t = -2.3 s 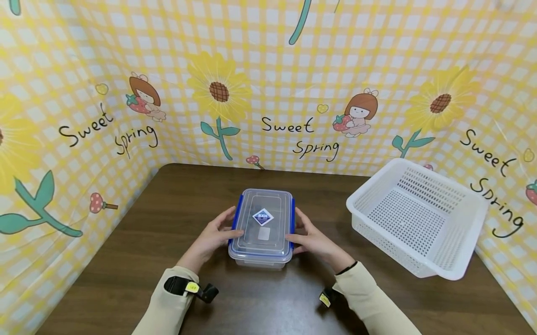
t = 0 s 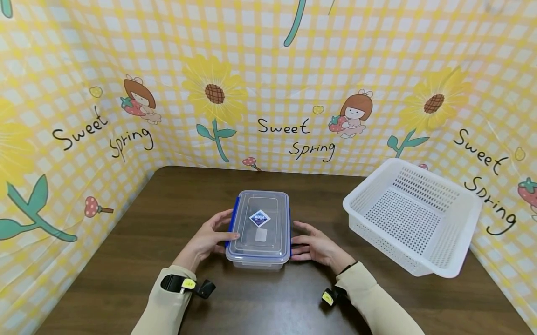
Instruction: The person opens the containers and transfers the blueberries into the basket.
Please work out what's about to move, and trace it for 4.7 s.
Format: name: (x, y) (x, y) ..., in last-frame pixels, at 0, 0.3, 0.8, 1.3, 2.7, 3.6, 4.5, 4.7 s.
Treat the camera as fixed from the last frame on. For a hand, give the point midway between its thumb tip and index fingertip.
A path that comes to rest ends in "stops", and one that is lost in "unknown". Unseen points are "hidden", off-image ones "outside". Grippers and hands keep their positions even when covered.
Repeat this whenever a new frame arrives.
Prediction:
right hand: (285, 230) (294, 223) (280, 223) (279, 223) (277, 225) stops

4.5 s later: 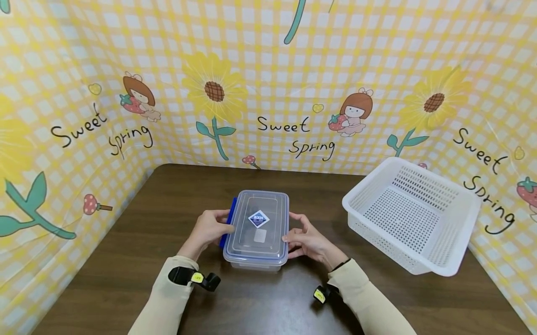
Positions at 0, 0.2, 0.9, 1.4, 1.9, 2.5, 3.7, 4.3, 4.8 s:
clear plastic lid with blue label: (258, 224) (258, 224) (257, 223) (257, 223) (257, 223) (258, 222) (256, 211) (212, 217) (170, 238)
left hand: (225, 220) (224, 220) (218, 222) (217, 224) (218, 222) (223, 222) (218, 213) (173, 220) (127, 243)
right hand: (277, 225) (277, 225) (276, 224) (276, 224) (279, 222) (278, 226) (277, 212) (237, 217) (200, 235)

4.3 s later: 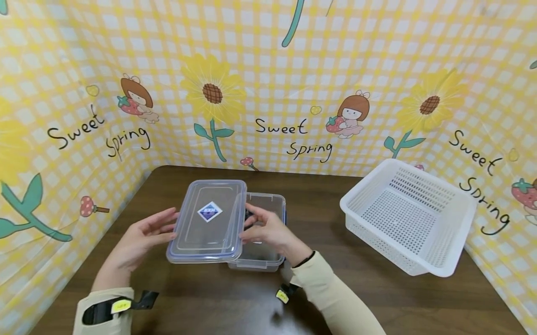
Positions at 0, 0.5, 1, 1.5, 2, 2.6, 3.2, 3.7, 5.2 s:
clear plastic lid with blue label: (210, 219) (168, 240) (149, 263) (150, 275) stops
left hand: (170, 222) (124, 245) (102, 266) (107, 277) (108, 277) (97, 263) (139, 230) (197, 223) (221, 240)
right hand: (235, 218) (198, 236) (179, 259) (175, 272) (181, 267) (187, 261) (216, 227) (249, 222) (290, 219)

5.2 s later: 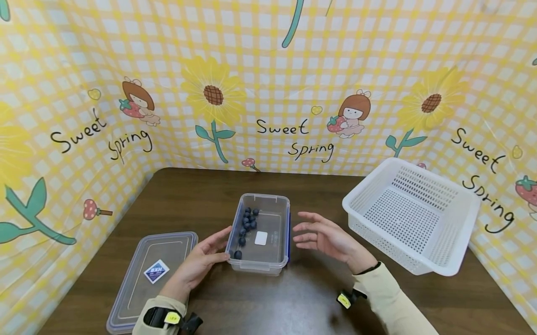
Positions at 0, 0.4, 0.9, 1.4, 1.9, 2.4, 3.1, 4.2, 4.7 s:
blueberry: (237, 255) (237, 255) (237, 255) (237, 255) (237, 255) (237, 255) hidden (256, 234) (264, 221)
right hand: (292, 219) (293, 216) (289, 211) (269, 200) (239, 221) (231, 240) (231, 256) (247, 230) (256, 216)

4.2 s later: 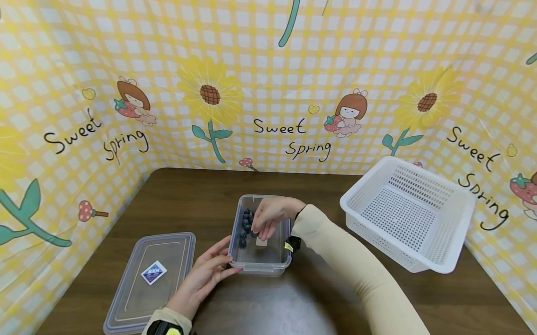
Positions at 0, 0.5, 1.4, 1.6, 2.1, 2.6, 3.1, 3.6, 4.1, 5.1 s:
blueberry: (254, 234) (262, 221) (282, 197) (292, 188) (322, 177) (353, 180) (373, 188) (374, 200) hidden hidden
right hand: (245, 230) (253, 216) (273, 192) (284, 185) (314, 175) (344, 178) (363, 187) (364, 198) (359, 189) (315, 172)

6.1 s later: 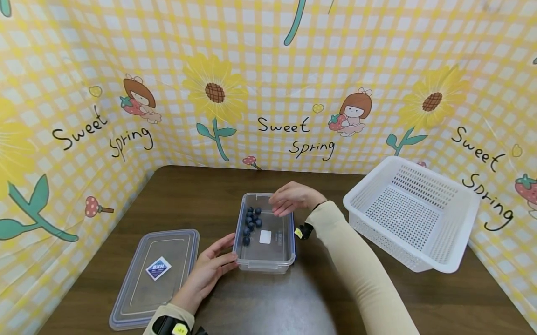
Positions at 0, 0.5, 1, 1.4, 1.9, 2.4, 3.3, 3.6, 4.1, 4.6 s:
blueberry: (258, 223) (258, 223) (258, 224) (259, 222) (260, 217) (266, 206) (307, 183) (321, 179) (344, 178) (369, 187)
right hand: (262, 201) (251, 214) (250, 220) (250, 222) (250, 214) (255, 204) (297, 183) (311, 179) (332, 177) (357, 185)

